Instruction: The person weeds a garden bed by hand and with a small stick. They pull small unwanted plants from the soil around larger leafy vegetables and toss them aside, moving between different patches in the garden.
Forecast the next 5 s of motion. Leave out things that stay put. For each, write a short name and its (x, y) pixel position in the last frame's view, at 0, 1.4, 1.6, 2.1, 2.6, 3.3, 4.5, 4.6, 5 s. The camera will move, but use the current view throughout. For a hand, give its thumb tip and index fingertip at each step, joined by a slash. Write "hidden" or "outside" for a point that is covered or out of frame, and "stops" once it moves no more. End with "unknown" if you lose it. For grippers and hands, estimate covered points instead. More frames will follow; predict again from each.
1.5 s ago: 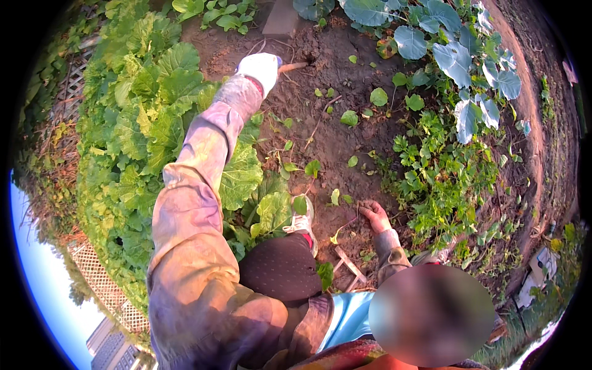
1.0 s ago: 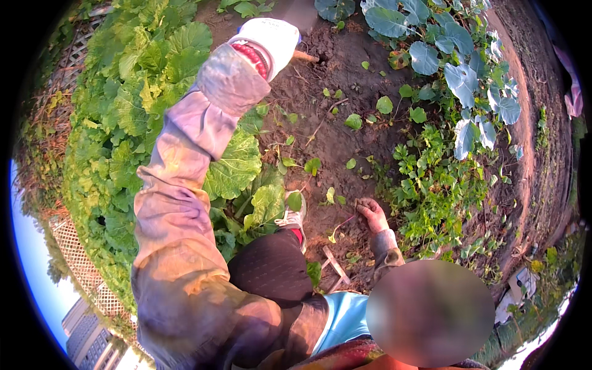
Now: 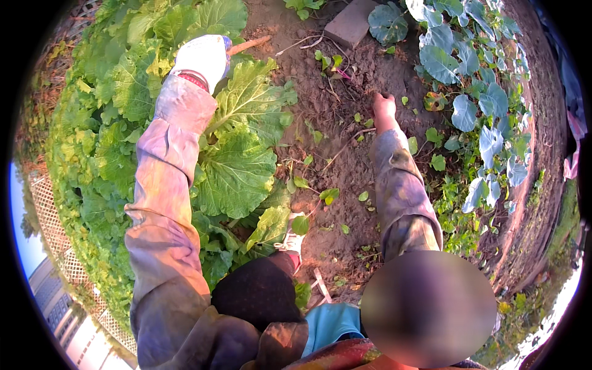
wooden stick: (245, 46) (231, 48) (233, 49) (248, 46) (243, 51) (466, 290) (432, 235) (437, 239) (438, 236)
small seedling with green and yellow leaves: hidden hidden hidden hidden hidden (366, 280) (356, 265) (358, 267) (368, 269)
left hand: (222, 53)/(225, 48) (212, 62)/(213, 57) (214, 61)/(214, 54) (233, 56)/(230, 54) (219, 63)/(218, 58) (407, 353)/(434, 330) (389, 277)/(401, 252) (396, 273)/(410, 249) (389, 267)/(405, 242)
right hand: (373, 92)/(378, 93) (355, 94)/(362, 76) (352, 96)/(361, 82) (361, 97)/(368, 83) (343, 281)/(340, 274) (334, 274)/(335, 266) (352, 250)/(352, 251) (351, 251)/(350, 252) (354, 272)/(355, 268)

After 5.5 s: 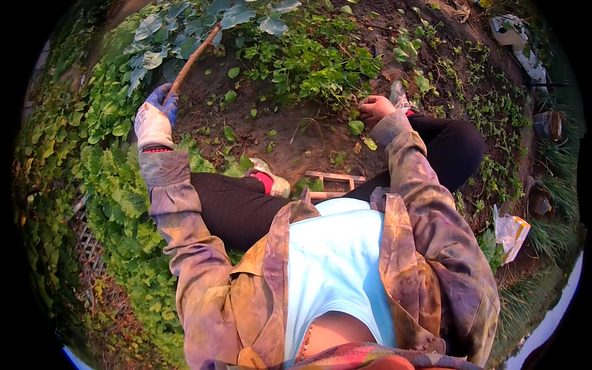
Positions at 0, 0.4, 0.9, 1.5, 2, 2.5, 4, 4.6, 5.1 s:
wooden stick: (191, 63) (175, 65) (183, 65) (202, 49) (164, 80) (152, 127) (170, 112) (179, 104) (186, 101)
small seedling with green and yellow leaves: (359, 129) (382, 140) stops
left hand: (174, 96)/(166, 88) (167, 90)/(160, 83) (173, 94)/(166, 88) (186, 79)/(179, 75) (150, 121)/(147, 114) (144, 160)/(142, 158) (154, 145)/(152, 142) (161, 136)/(160, 133) (165, 134)/(164, 131)
right hand: (359, 107)/(358, 107) (478, 59)/(473, 49) (462, 90)/(460, 83) (440, 117)/(439, 116) (382, 153)/(383, 153) (380, 117)/(388, 114) (392, 163)/(395, 157) (332, 51)/(340, 44) (336, 51)/(343, 45)

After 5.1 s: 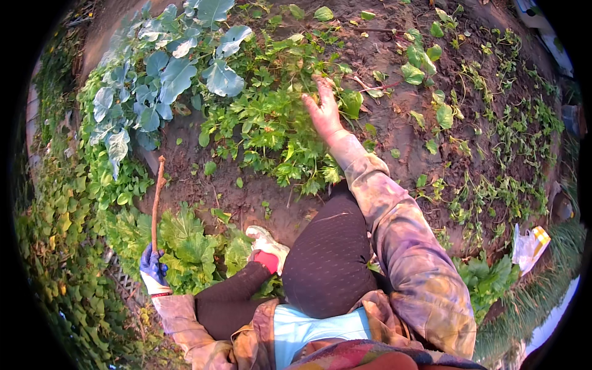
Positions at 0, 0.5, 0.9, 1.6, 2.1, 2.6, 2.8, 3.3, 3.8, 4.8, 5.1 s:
wooden stick: (156, 205) (146, 209) (149, 210) (152, 203) (151, 206) (167, 209) (177, 244) (212, 240) (230, 221) stops
left hand: (153, 254)/(151, 246) (150, 260)/(145, 250) (150, 260)/(147, 251) (151, 255)/(148, 246) (152, 252)/(149, 243) (161, 247)/(156, 237) (171, 271)/(165, 261) (205, 251)/(206, 244) (226, 239)/(227, 233) (224, 233)/(223, 234) (223, 232)/(222, 232)
right hand: (306, 98)/(316, 80) (354, 117)/(354, 113) (330, 116)/(328, 115) (326, 98)/(325, 100) (343, 100)/(344, 100) (422, 215)/(418, 206) (414, 177)/(406, 165) (297, 192)/(289, 181) (314, 139)/(306, 125) (318, 156)/(320, 144) (330, 161)/(328, 140)

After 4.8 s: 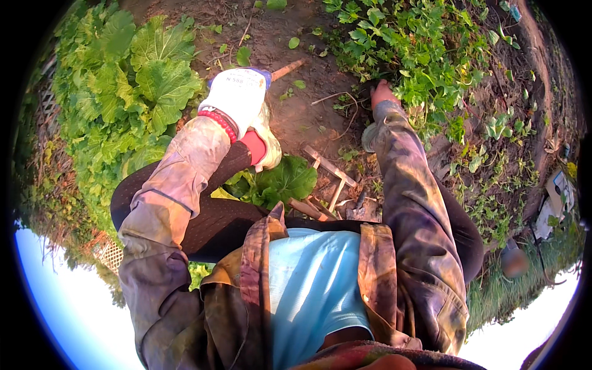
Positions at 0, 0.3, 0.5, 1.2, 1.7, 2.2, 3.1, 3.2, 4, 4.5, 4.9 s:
wooden stick: (283, 71) (280, 72) (279, 72) (280, 71) (279, 71) (284, 68) (279, 130) (285, 145) (314, 157) (275, 160) (274, 162)
left hand: (264, 87)/(256, 87) (262, 85)/(254, 84) (263, 84)/(256, 84) (259, 91)/(250, 92) (263, 89)/(255, 88) (266, 89)/(261, 80) (248, 137)/(248, 128) (255, 143)/(256, 135) (283, 161)/(284, 151) (271, 166)/(270, 153) (250, 172)/(241, 158)
right hand: (375, 90)/(385, 83) (376, 101)/(389, 85) (384, 102)/(392, 86) (378, 88)/(381, 81) (373, 93)/(380, 91) (362, 82)/(370, 79) (437, 224)/(443, 215) (430, 223)/(436, 214) (369, 204)/(375, 194) (350, 199)/(354, 193) (357, 200)/(359, 196)

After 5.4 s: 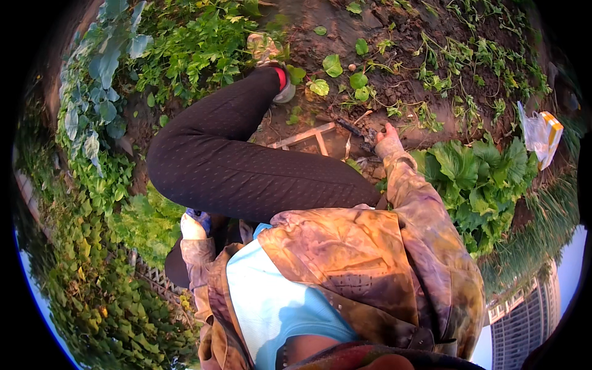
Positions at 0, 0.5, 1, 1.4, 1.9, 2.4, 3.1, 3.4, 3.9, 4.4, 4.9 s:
wooden stick: (215, 190) (211, 192) (176, 200) (152, 209) (159, 210) (151, 212) (129, 204) (132, 206) (138, 191) (130, 186) (119, 178)
small seedling with green and yellow leaves: (359, 86) (364, 79) (336, 72) (347, 46) (173, 10) (143, 158) (137, 145) (147, 135) (155, 131) (154, 132) (150, 137)
left hand: (206, 206)/(201, 203) (208, 212)/(203, 203) (182, 230)/(177, 224) (159, 231)/(156, 226) (163, 229)/(161, 221) (157, 228)/(154, 220) (137, 217)/(140, 216) (138, 215)/(139, 213) (143, 200)/(144, 198) (132, 196)/(132, 194) (122, 189)/(121, 186)
right hand: (378, 131)/(383, 127) (347, 109)/(347, 101) (346, 86)/(353, 85) (352, 16)/(361, 14) unknown

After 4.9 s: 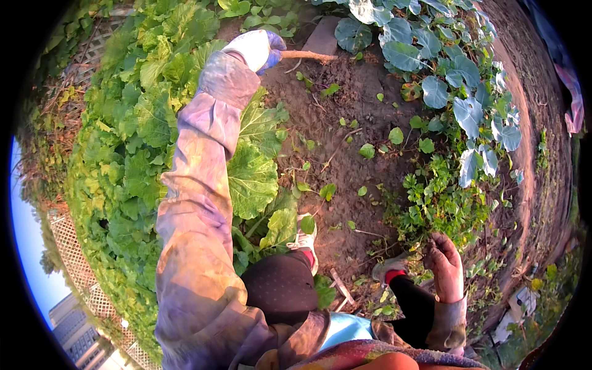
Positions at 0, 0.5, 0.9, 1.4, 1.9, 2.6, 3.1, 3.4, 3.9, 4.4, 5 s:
wooden stick: (303, 55) (262, 55) (255, 99) (224, 139) (192, 188) (93, 268) hidden hidden hidden hidden (201, 0)
small seedling with green and yellow leaves: (416, 252) (421, 256) (415, 255) (423, 246) (438, 304) (517, 329) (412, 136) outside outside hidden hidden
left hand: (280, 55)/(282, 49) (254, 74)/(251, 71) (240, 117)/(236, 115) (257, 108)/(255, 107) (170, 242)/(170, 227) (100, 312)/(103, 303) unknown
right hand: (435, 250)/(433, 236) (440, 255)/(440, 240) (435, 258)/(436, 243) (441, 253)/(441, 241) (479, 281)/(473, 275) (557, 298)/(557, 286) (476, 102)/(466, 103) outside outside (150, 88)/(163, 103) (243, 46)/(248, 57)

